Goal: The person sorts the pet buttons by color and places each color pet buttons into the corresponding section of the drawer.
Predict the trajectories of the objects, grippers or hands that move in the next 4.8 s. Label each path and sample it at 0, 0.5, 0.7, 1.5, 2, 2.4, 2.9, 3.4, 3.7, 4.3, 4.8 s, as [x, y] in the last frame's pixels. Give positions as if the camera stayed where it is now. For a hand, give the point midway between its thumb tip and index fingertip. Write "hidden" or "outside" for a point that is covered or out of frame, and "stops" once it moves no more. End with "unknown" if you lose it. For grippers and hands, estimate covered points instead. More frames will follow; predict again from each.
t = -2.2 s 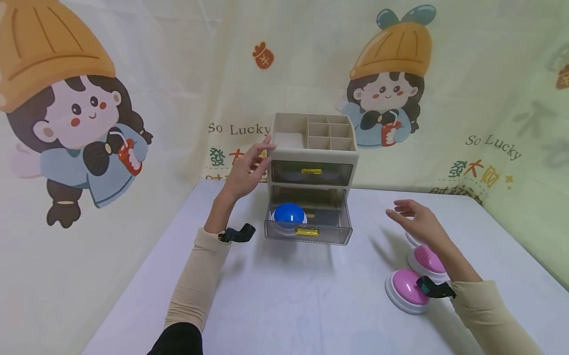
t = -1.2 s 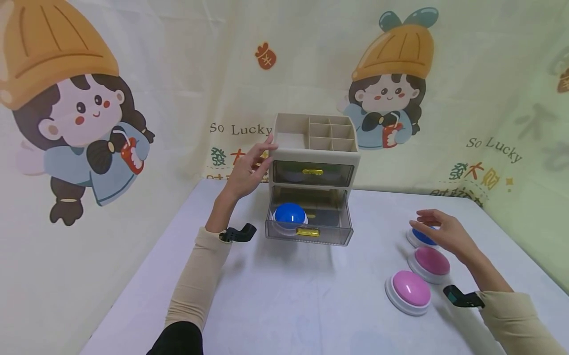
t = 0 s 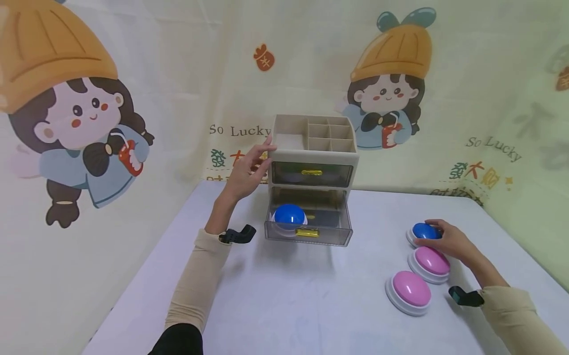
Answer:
blue pet button: [424, 234] [426, 234] [426, 232] [422, 222] [410, 222] [403, 224] [399, 220] [388, 222] [376, 221] [358, 212] [347, 206]
right hand: [426, 234] [426, 233] [429, 229] [423, 219] [411, 218] [402, 222] [396, 220] [384, 220] [374, 218] [357, 209] [344, 203]

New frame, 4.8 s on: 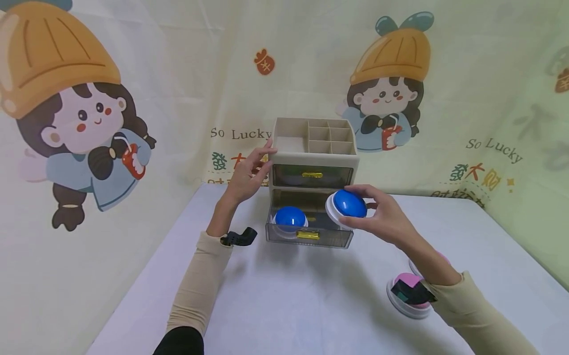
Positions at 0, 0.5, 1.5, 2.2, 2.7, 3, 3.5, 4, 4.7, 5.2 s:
blue pet button: [347, 207] [335, 206] [329, 211] [324, 218] stops
right hand: [344, 204] [333, 202] [326, 208] [329, 209] [331, 211] [323, 225] [314, 242] [305, 258] [306, 258] [309, 251]

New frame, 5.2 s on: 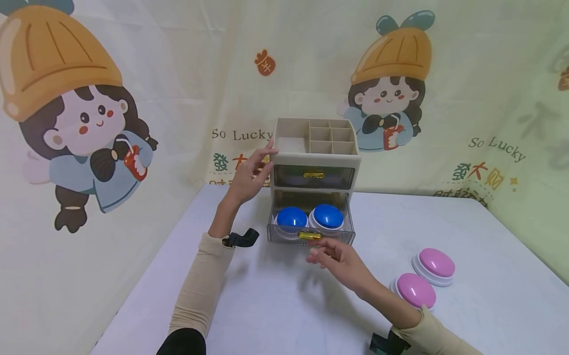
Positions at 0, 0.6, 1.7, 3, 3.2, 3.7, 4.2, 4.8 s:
clear drawer with gold handle: [310, 230] [314, 221] [311, 202] stops
right hand: [311, 252] [316, 240] [310, 214] [310, 220] [310, 223] [307, 232] [311, 226] [313, 223]

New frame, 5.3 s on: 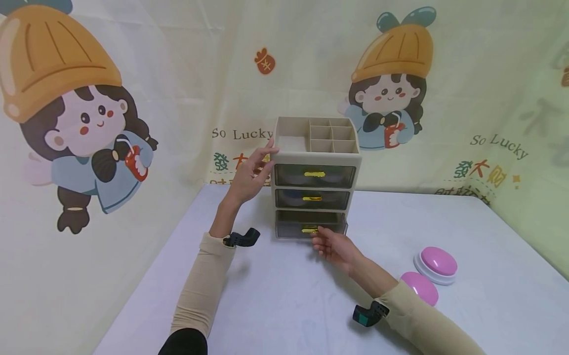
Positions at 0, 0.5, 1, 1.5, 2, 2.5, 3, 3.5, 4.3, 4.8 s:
clear drawer with gold handle: [310, 228] [310, 238] [310, 245] stops
right hand: [315, 234] [315, 248] [314, 258] [311, 264] [317, 267] [333, 270] [349, 274] [364, 279] [397, 278] [406, 281]

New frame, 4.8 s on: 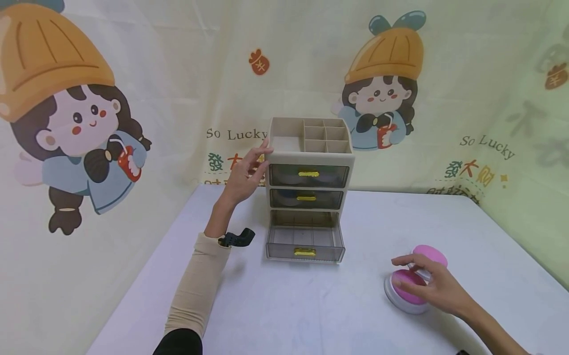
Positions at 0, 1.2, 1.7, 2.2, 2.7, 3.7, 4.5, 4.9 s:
pink pet button: [408, 290] [407, 286] [395, 292] [374, 308] [350, 301] [321, 276] [302, 242] [294, 233]
right hand: [399, 279] [395, 285] [385, 290] [361, 310] [337, 306] [307, 283] [288, 244] [281, 230]

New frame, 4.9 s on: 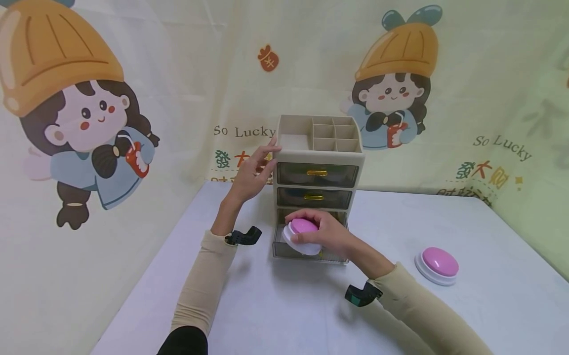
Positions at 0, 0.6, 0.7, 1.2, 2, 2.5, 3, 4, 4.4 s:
pink pet button: [302, 234] [296, 225] [295, 224] [295, 225] [296, 237] stops
right hand: [288, 230] [281, 222] [281, 222] [281, 223] [281, 223] [281, 232] [290, 234] [327, 234] [342, 233]

